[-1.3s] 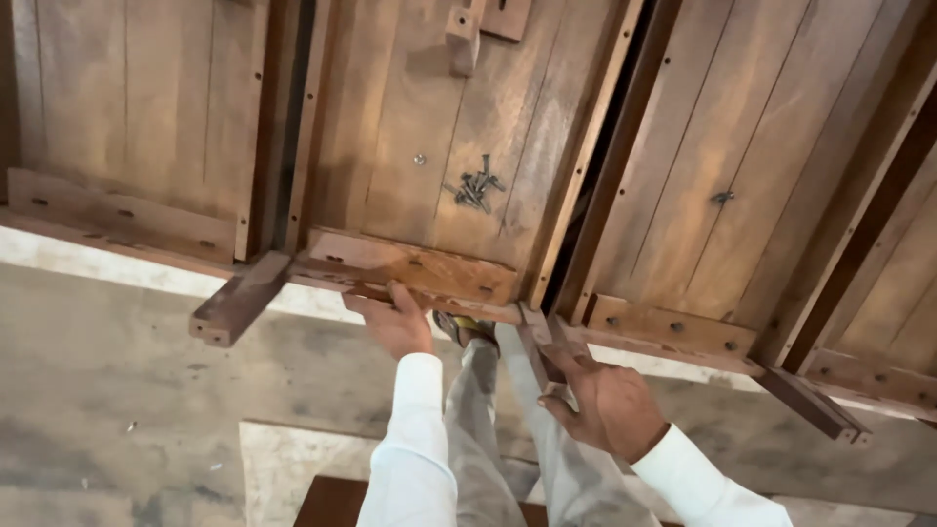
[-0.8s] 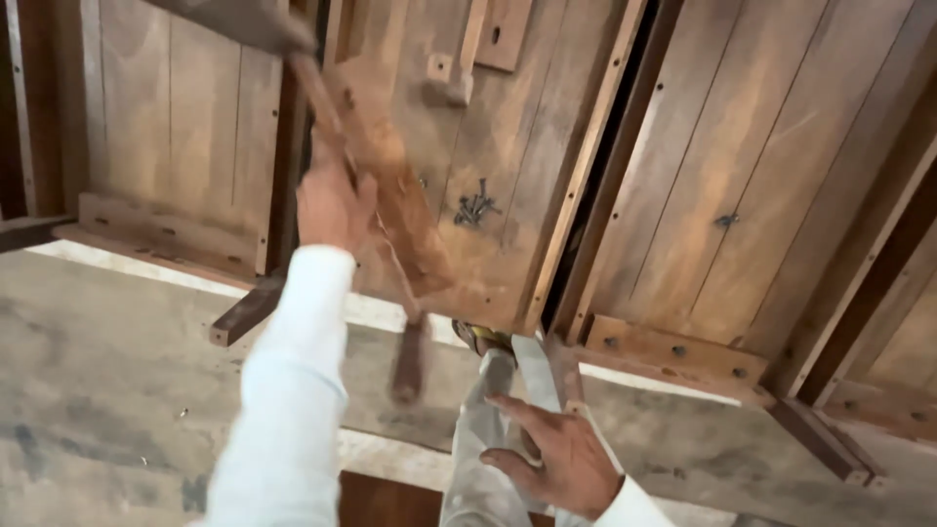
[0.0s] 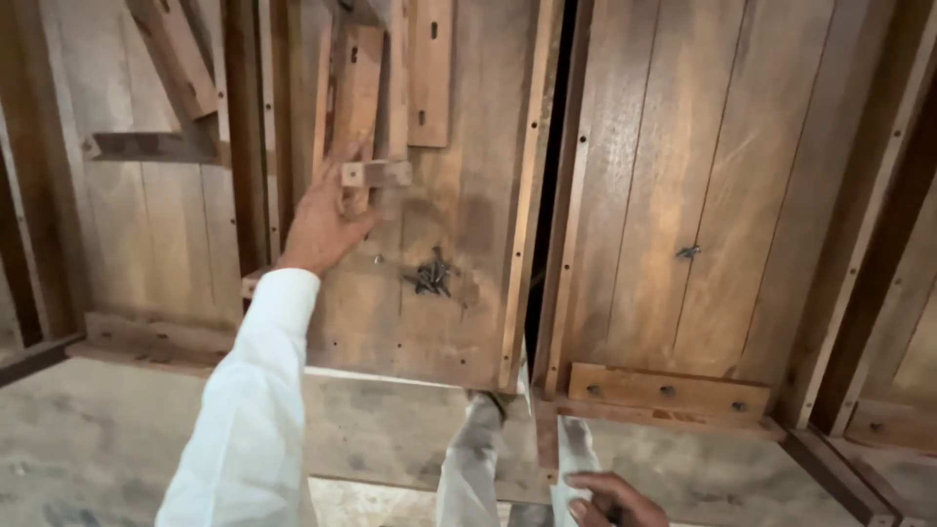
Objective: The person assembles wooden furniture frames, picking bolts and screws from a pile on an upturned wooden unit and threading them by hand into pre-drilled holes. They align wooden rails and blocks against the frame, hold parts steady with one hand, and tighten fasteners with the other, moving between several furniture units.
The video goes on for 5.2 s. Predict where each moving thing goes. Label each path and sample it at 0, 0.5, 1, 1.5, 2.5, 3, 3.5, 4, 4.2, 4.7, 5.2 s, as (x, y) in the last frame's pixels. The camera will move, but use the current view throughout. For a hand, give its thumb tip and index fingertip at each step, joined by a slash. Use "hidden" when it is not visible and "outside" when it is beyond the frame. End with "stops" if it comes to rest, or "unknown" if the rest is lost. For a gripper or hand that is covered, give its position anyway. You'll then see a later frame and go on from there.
wooden leg frame with slotted rail: (422, 59) (502, 188) (492, 368) (450, 398) (462, 374) (429, 363) (426, 346) (437, 327) (436, 324) stops
left hand: (377, 215)/(367, 132) (528, 393)/(522, 350) outside outside (240, 389)/(206, 384) (290, 404)/(268, 393) (283, 397)/(262, 391) (287, 368)/(280, 361) (285, 364)/(286, 354) (284, 358)/(294, 352) (294, 351)/(294, 352)
right hand: (574, 496)/(575, 479) (532, 430)/(586, 375) outside outside (499, 497)/(504, 471) (486, 467)/(471, 440) (480, 431)/(504, 416) (482, 407)/(488, 419) (482, 399)/(488, 417) (483, 395)/(491, 412) (503, 392)/(521, 389)

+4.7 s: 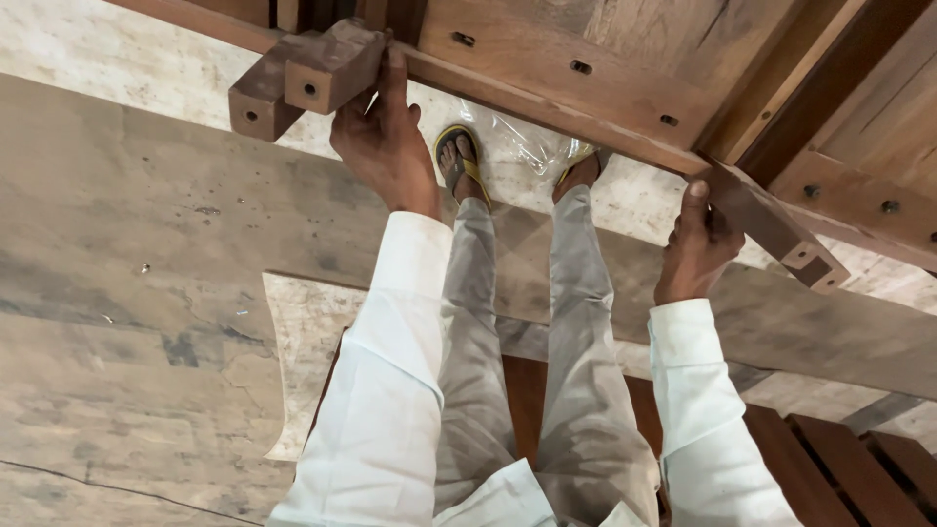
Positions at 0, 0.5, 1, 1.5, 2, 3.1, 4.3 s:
wooden leg frame with slotted rail: (571, 79) (570, 74) (572, 78) (574, 78) (577, 81) (575, 84) (588, 93)
left hand: (391, 55)/(388, 58) (393, 52)/(378, 63) (400, 52)/(391, 61) (400, 55)/(391, 58) (406, 58)/(394, 61) (409, 56)/(381, 60) (568, 74)/(473, 88)
right hand: (699, 181)/(689, 208) (690, 186)/(704, 186) (683, 186)/(701, 189) (685, 187)/(708, 189) (688, 187)/(710, 188) (667, 212)/(678, 215) (723, 157)/(713, 134)

